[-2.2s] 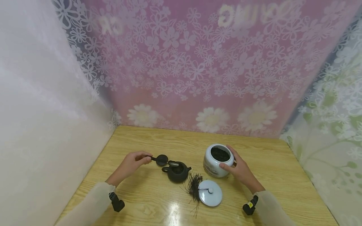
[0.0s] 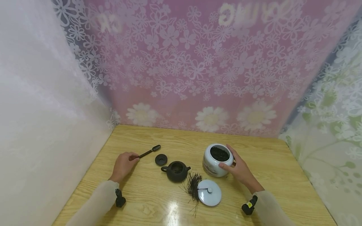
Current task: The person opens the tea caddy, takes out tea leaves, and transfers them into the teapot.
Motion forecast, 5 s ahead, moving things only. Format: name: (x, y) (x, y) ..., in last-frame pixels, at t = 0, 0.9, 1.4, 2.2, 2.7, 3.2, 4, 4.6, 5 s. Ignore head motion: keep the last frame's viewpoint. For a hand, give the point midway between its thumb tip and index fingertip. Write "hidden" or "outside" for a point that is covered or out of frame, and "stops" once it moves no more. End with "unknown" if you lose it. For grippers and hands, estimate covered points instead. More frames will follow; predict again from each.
small dark teapot lid: (161, 160) (161, 160) (161, 160) (162, 159) (161, 156) (169, 154) (177, 167) stops
left hand: (144, 157) (158, 149) (167, 155) (168, 158) (167, 155) (175, 153) (183, 165) stops
right hand: (227, 153) (214, 147) (190, 159) (185, 165) (183, 167) (183, 166) (183, 166) (183, 166) (185, 159)

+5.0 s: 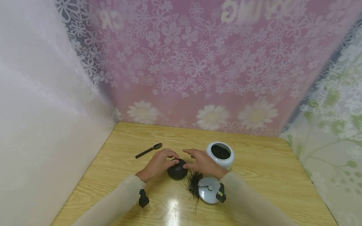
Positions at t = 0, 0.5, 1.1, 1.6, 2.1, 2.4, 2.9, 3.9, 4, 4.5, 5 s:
white tea caddy lid with tassel: (210, 190) (210, 190) (210, 190) (210, 190) (211, 190) (210, 189) (209, 170) (215, 146) (217, 147) (221, 148) (221, 149)
left hand: (183, 161) (198, 164) (213, 176) (217, 187) (217, 188) (217, 186) (215, 168) (222, 145) (224, 145) (228, 146) (228, 146)
right hand: (186, 157) (200, 141) (216, 141) (223, 149) stops

